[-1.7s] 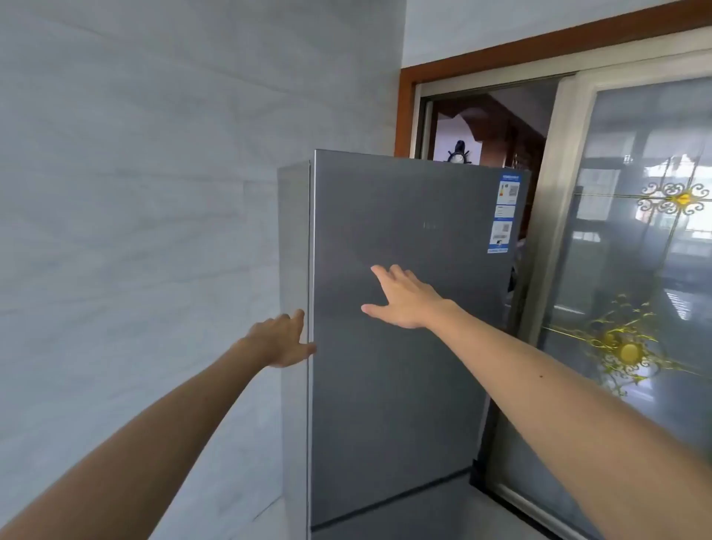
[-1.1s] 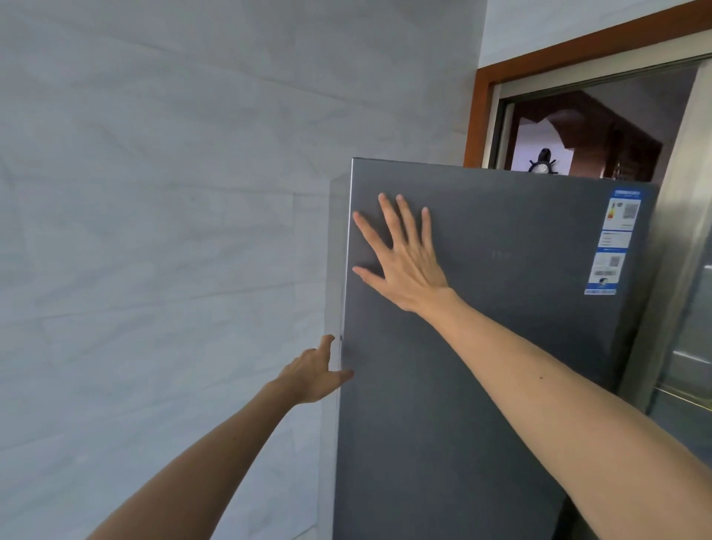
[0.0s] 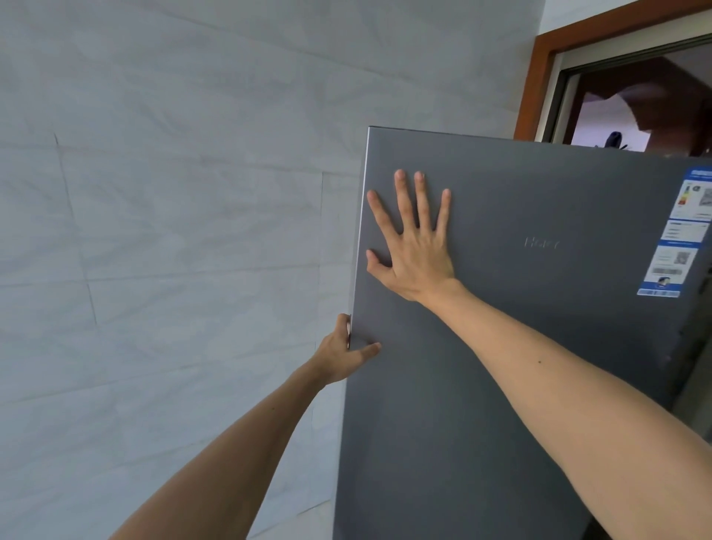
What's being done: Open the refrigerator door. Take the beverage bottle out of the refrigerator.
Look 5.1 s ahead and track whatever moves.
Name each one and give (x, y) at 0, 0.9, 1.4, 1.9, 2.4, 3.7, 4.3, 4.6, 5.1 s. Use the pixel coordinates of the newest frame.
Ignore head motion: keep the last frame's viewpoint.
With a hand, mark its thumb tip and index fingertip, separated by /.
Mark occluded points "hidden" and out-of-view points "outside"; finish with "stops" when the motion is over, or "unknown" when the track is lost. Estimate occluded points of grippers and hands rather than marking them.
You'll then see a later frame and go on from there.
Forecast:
gray refrigerator door: (506, 373) (506, 395) (509, 461) outside outside outside outside stops
left hand: (380, 343)/(360, 324) (374, 385)/(362, 345) (408, 459)/(398, 391) outside/(566, 508) outside unknown
right hand: (372, 249)/(378, 189) (346, 277)/(397, 206) (421, 319)/(482, 229) outside unknown

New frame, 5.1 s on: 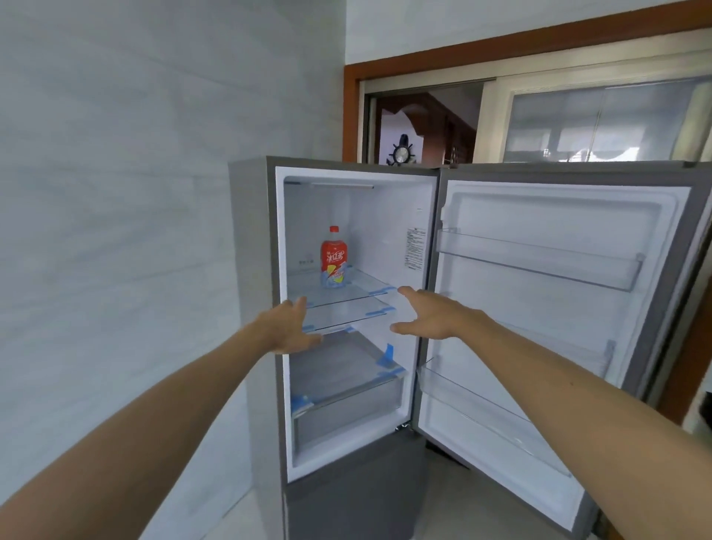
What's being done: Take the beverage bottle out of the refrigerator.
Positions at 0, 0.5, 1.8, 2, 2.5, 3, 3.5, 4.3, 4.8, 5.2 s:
red-labeled beverage bottle: (334, 261) (334, 261) (334, 261) (334, 261) (334, 261) (333, 260) (334, 249) (348, 245) (359, 247) (367, 261)
red bottle cap: (334, 229) (334, 229) (334, 229) (334, 229) (334, 229) (332, 230) (332, 216) (349, 207) (360, 207) (368, 218)
left hand: (324, 337)/(305, 303) (320, 318)/(301, 291) (334, 284)/(316, 265) (332, 281)/(316, 262) (330, 273)/(313, 258) (328, 280)/(312, 266) (332, 266)/(315, 264) (315, 252)/(328, 267) (324, 255)/(335, 269) (328, 269)/(338, 283)
right hand: (390, 328)/(399, 291) (365, 310)/(370, 280) (367, 272)/(367, 253) (360, 266)/(362, 249) (342, 253)/(344, 236) (333, 256)/(334, 238) (331, 240)/(334, 225) (347, 236)/(349, 220) (360, 238)/(360, 221) (370, 252)/(366, 232)

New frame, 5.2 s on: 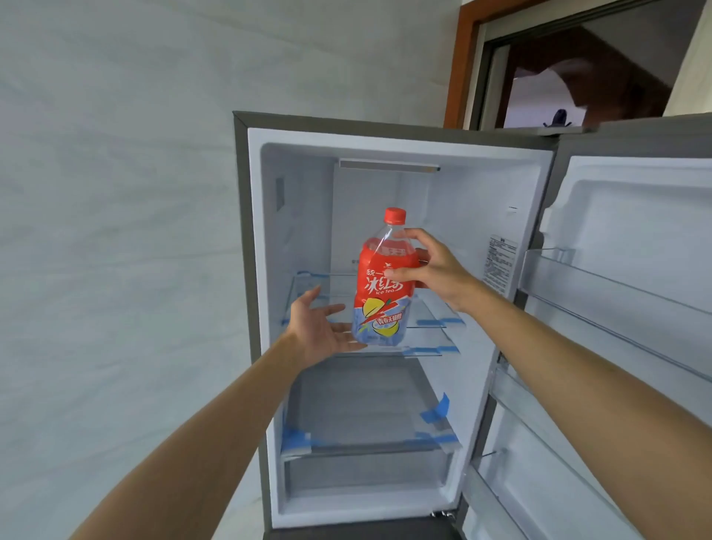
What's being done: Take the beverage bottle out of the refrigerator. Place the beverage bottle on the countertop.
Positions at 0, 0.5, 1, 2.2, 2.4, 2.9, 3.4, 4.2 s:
red-labeled beverage bottle: (385, 285) (304, 302) (58, 345) hidden hidden hidden hidden hidden
red bottle cap: (395, 216) (305, 221) (20, 233) hidden hidden hidden hidden hidden
left hand: (324, 288)/(347, 309) (233, 314)/(265, 335) outside/(30, 391) unknown
right hand: (386, 273)/(392, 239) (304, 288)/(306, 247) (31, 327)/(48, 264) unknown

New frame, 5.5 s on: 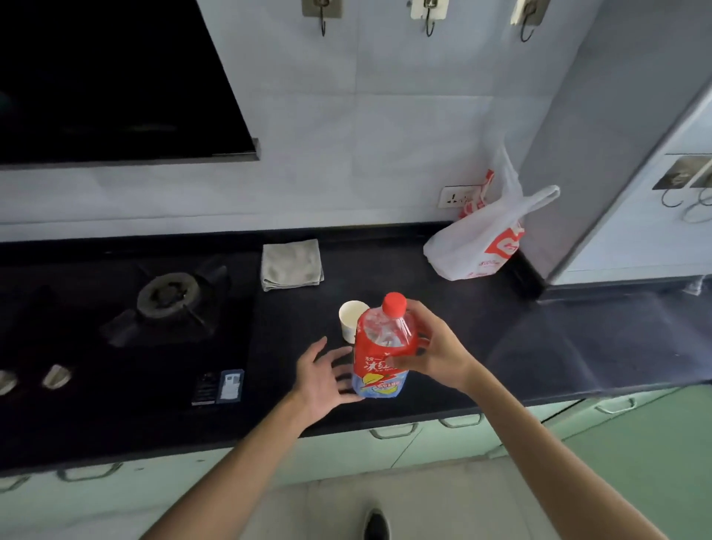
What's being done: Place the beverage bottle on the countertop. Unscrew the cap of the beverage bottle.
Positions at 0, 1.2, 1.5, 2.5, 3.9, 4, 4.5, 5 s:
red-labeled beverage bottle: (383, 354) (351, 364) (350, 364) (343, 363) (351, 363) stops
red bottle cap: (394, 304) (350, 334) (350, 336) (346, 326) (349, 328) (351, 324) (354, 326) (354, 319)
left hand: (331, 341)/(356, 355) (309, 369)/(324, 373) (327, 375)/(333, 361) (362, 373)/(354, 330) stops
right hand: (388, 360)/(390, 309) (346, 382)/(347, 332) (345, 383)/(346, 330) (338, 348)/(364, 346) (367, 351)/(337, 331) (351, 347)/(336, 324) (371, 342)/(338, 333) (339, 341)/(341, 320)

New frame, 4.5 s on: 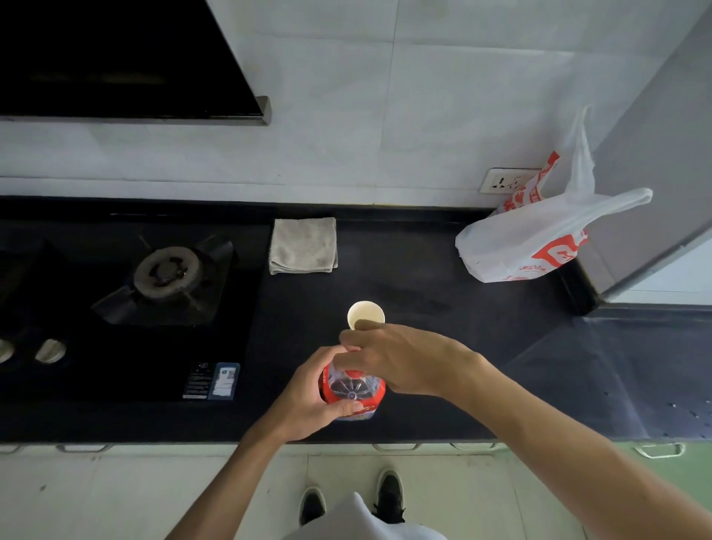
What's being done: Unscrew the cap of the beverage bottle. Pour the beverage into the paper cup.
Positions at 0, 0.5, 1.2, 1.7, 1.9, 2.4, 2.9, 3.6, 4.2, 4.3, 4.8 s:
red-labeled beverage bottle: (354, 389) (351, 389) (357, 384) (358, 378) (361, 379) (363, 378) (362, 378) (362, 372) (403, 230) (407, 190) (406, 89)
red bottle cap: (354, 366) (354, 363) (368, 350) (455, 387) (467, 388) (470, 388) hidden hidden (475, 393) stops
white paper cup: (366, 318) (366, 318) (366, 318) (366, 318) (366, 318) (366, 318) (366, 318) (384, 312) (483, 215) (500, 184) (527, 130)
left hand: (363, 402)/(352, 352) (365, 400)/(355, 347) (368, 399)/(356, 350) (366, 401)/(356, 344) (367, 402)/(358, 345) (372, 401)/(357, 345) (372, 399)/(356, 344) (378, 395)/(357, 338) (414, 239)/(408, 175) (422, 200)/(427, 128) (446, 111)/(478, 32)
right hand: (376, 373)/(337, 360) (336, 372)/(342, 346) (364, 371)/(350, 348) (447, 401)/(450, 397) (461, 403)/(458, 394) (464, 406)/(461, 391) (380, 349)/(381, 299) (374, 331)/(385, 289) (471, 228)/(487, 178) (488, 197)/(506, 144) (519, 136)/(529, 79)

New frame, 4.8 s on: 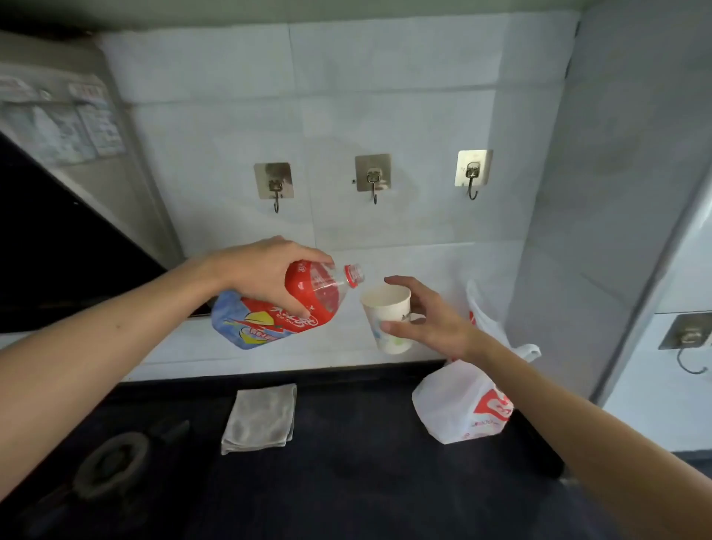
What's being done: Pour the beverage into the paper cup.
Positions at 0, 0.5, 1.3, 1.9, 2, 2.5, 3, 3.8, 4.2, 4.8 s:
red-labeled beverage bottle: (284, 304) (270, 286) (240, 292) (244, 290) (244, 290) (247, 287) (277, 334) (275, 384) (263, 436) (265, 508)
white paper cup: (388, 318) (382, 313) (360, 325) (354, 334) (355, 335) (359, 337) (369, 274) (336, 308) (333, 369) (345, 471)
left hand: (312, 316)/(336, 261) (301, 304)/(333, 259) (271, 314)/(311, 269) (274, 309)/(312, 267) (274, 306)/(311, 266) (273, 305)/(311, 267) (298, 334)/(309, 288) (286, 384)/(281, 334) (272, 442)/(267, 386) (268, 522)/(263, 458)
right hand: (381, 324)/(385, 282) (377, 323)/(377, 277) (355, 330)/(353, 288) (350, 342)/(347, 299) (351, 343)/(348, 300) (354, 345)/(352, 304) (366, 280)/(372, 248) (331, 316)/(340, 279) (332, 383)/(339, 339) (343, 497)/(352, 442)

